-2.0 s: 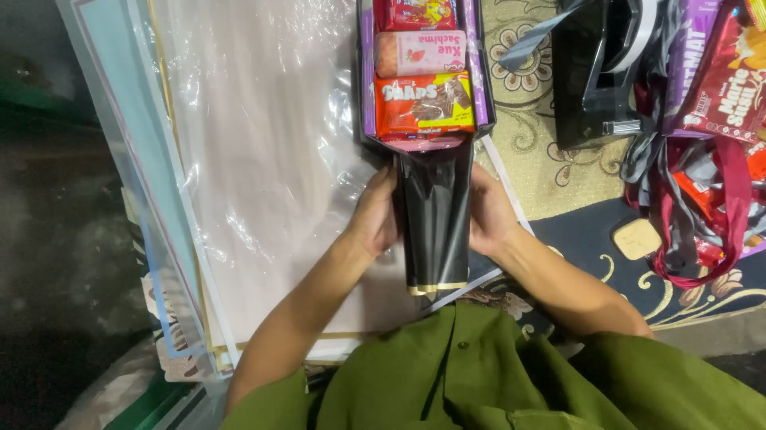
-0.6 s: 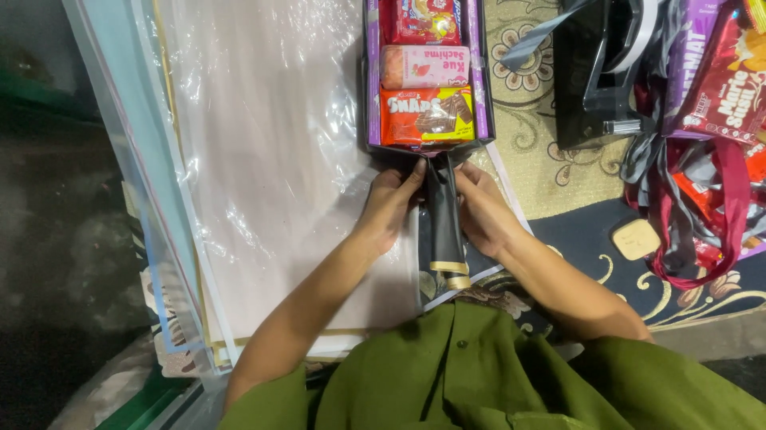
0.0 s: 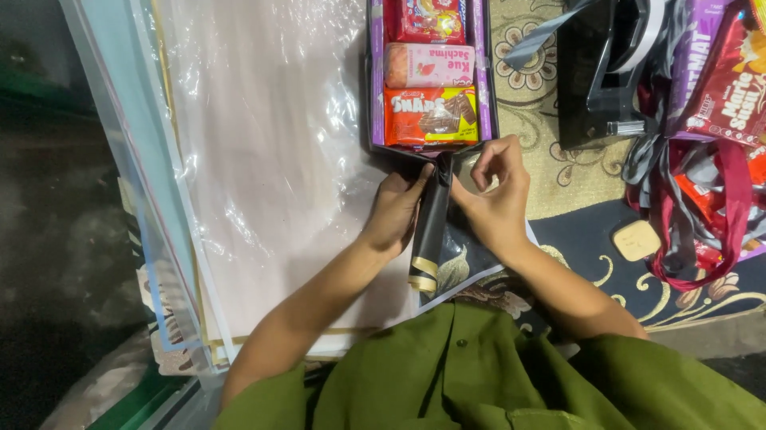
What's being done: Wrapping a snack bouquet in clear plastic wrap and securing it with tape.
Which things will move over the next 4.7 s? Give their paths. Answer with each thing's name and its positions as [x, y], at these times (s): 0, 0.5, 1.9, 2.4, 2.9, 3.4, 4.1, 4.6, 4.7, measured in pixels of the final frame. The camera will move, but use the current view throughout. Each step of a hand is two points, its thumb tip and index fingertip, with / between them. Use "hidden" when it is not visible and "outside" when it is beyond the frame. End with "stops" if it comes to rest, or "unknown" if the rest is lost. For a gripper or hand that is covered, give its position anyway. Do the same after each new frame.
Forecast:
left hand: [434, 162]/[441, 162] [430, 170]/[439, 166] [422, 171]/[433, 159] [424, 168]/[430, 163] [424, 167]/[427, 167] [425, 168]/[428, 166] [424, 165]/[429, 160] [427, 160]/[430, 155] [429, 161]/[437, 165]
right hand: [439, 169]/[481, 167] [459, 157]/[415, 166] [448, 159]/[420, 161] [421, 271]/[411, 239] [414, 268]/[424, 257] [422, 282]/[419, 287] [438, 152]/[443, 158] [448, 151]/[434, 156] [445, 153]/[415, 146]

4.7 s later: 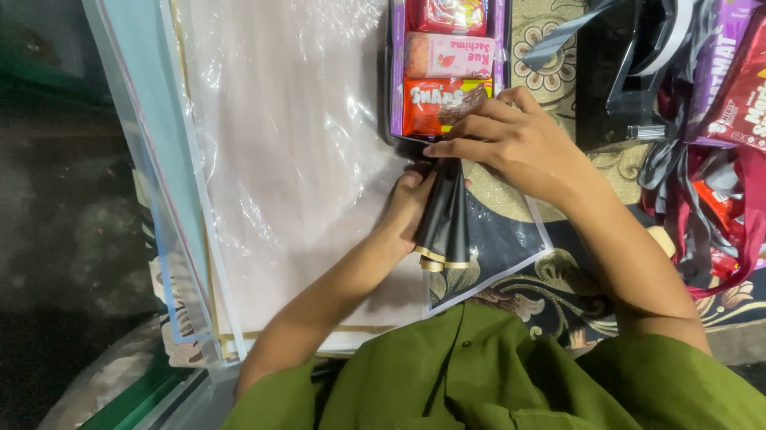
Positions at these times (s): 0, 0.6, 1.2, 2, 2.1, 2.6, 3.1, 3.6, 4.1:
left hand: [443, 159]/[451, 163] [435, 155]/[454, 150] [447, 172]/[451, 164] [459, 167]/[458, 167] [461, 165]/[460, 168] [455, 164]/[455, 166] [461, 163]/[457, 163] [446, 166]/[444, 164] [443, 169]/[439, 168]
right hand: [461, 151]/[431, 144] [457, 139]/[440, 141] [464, 149]/[454, 155] [476, 152]/[459, 155] [478, 150]/[461, 155] [473, 148]/[460, 156] [498, 153]/[492, 138] [690, 76]/[672, 87] [658, 48]/[647, 82]

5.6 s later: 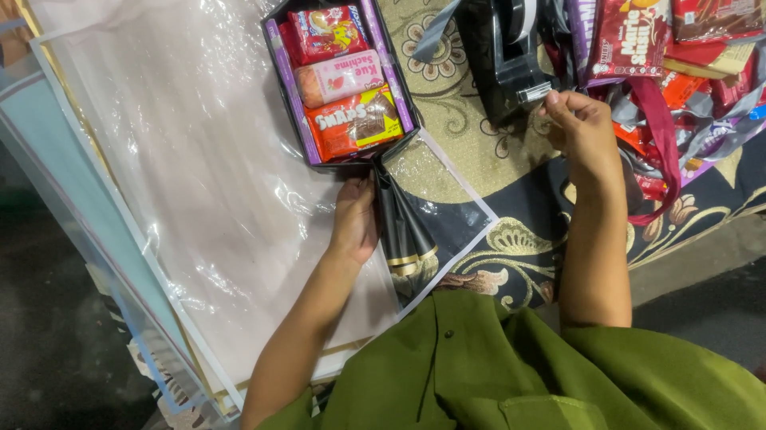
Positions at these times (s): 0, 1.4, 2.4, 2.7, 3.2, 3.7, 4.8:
strip of clear tape: [541, 86] hidden [542, 95] [544, 94] [542, 119] [402, 169] hidden
right hand: [547, 90]/[537, 109] [556, 170]/[535, 164] [544, 98]/[542, 113] [548, 98]/[544, 110] [545, 114]/[543, 132] [413, 186]/[411, 179] [358, 171]/[370, 172]

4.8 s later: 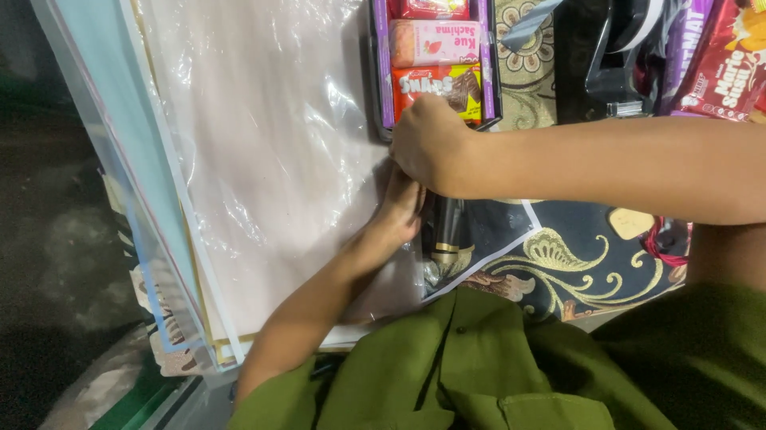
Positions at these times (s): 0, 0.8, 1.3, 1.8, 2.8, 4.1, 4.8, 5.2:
left hand: [442, 156]/[435, 144] [412, 152]/[428, 147] [404, 161]/[418, 156] [407, 155]/[415, 155] [427, 172]/[424, 153] [436, 160]/[435, 147] [402, 178]/[404, 166] [397, 175]/[408, 155]
right hand: [413, 147]/[422, 151] [417, 146]/[425, 154] [421, 132]/[434, 149] [424, 129]/[432, 150] [417, 136]/[427, 149] stops

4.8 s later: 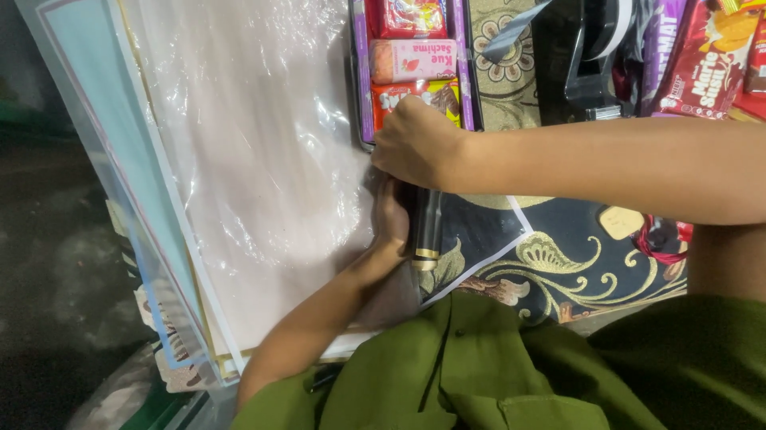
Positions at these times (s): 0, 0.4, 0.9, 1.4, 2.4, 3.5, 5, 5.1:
left hand: [395, 187]/[396, 175] [388, 184]/[399, 165] [398, 163]/[406, 156] [406, 170]/[423, 168] [424, 164]/[435, 169] [430, 188]/[436, 180] [430, 184]/[439, 172] [426, 183]/[436, 170]
right hand: [401, 146]/[414, 156] [407, 145]/[419, 152] [415, 149]/[422, 158] [430, 142]/[433, 115] [433, 166]/[436, 170] [430, 179]/[439, 184] [439, 200]/[455, 204] [435, 216]/[454, 213]

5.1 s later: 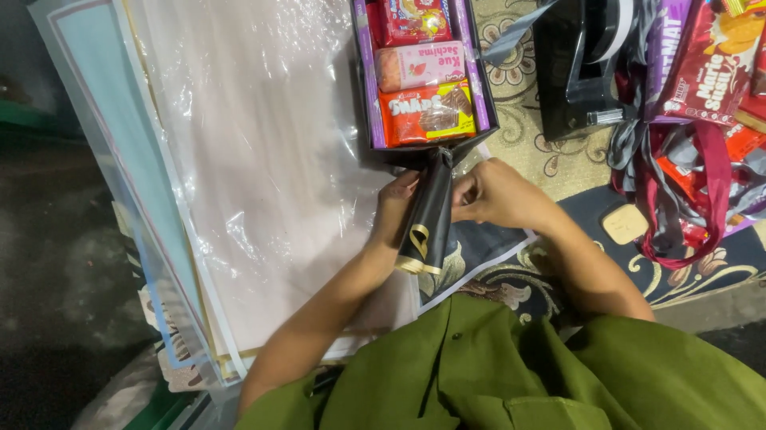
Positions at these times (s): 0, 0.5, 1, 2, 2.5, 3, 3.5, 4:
left hand: [427, 187]/[437, 174] [429, 180]/[437, 183] [436, 178]/[423, 172] [424, 164]/[412, 161] [424, 172]/[417, 176] [420, 174]/[418, 166] [424, 170]/[430, 162] [421, 174]/[416, 167]
right hand: [436, 220]/[455, 218] [451, 174]/[428, 160] [461, 153]/[451, 156] [446, 183]/[460, 167] [451, 175]/[445, 165] [472, 168]/[450, 168] [453, 179]/[441, 176] [465, 171]/[446, 172]

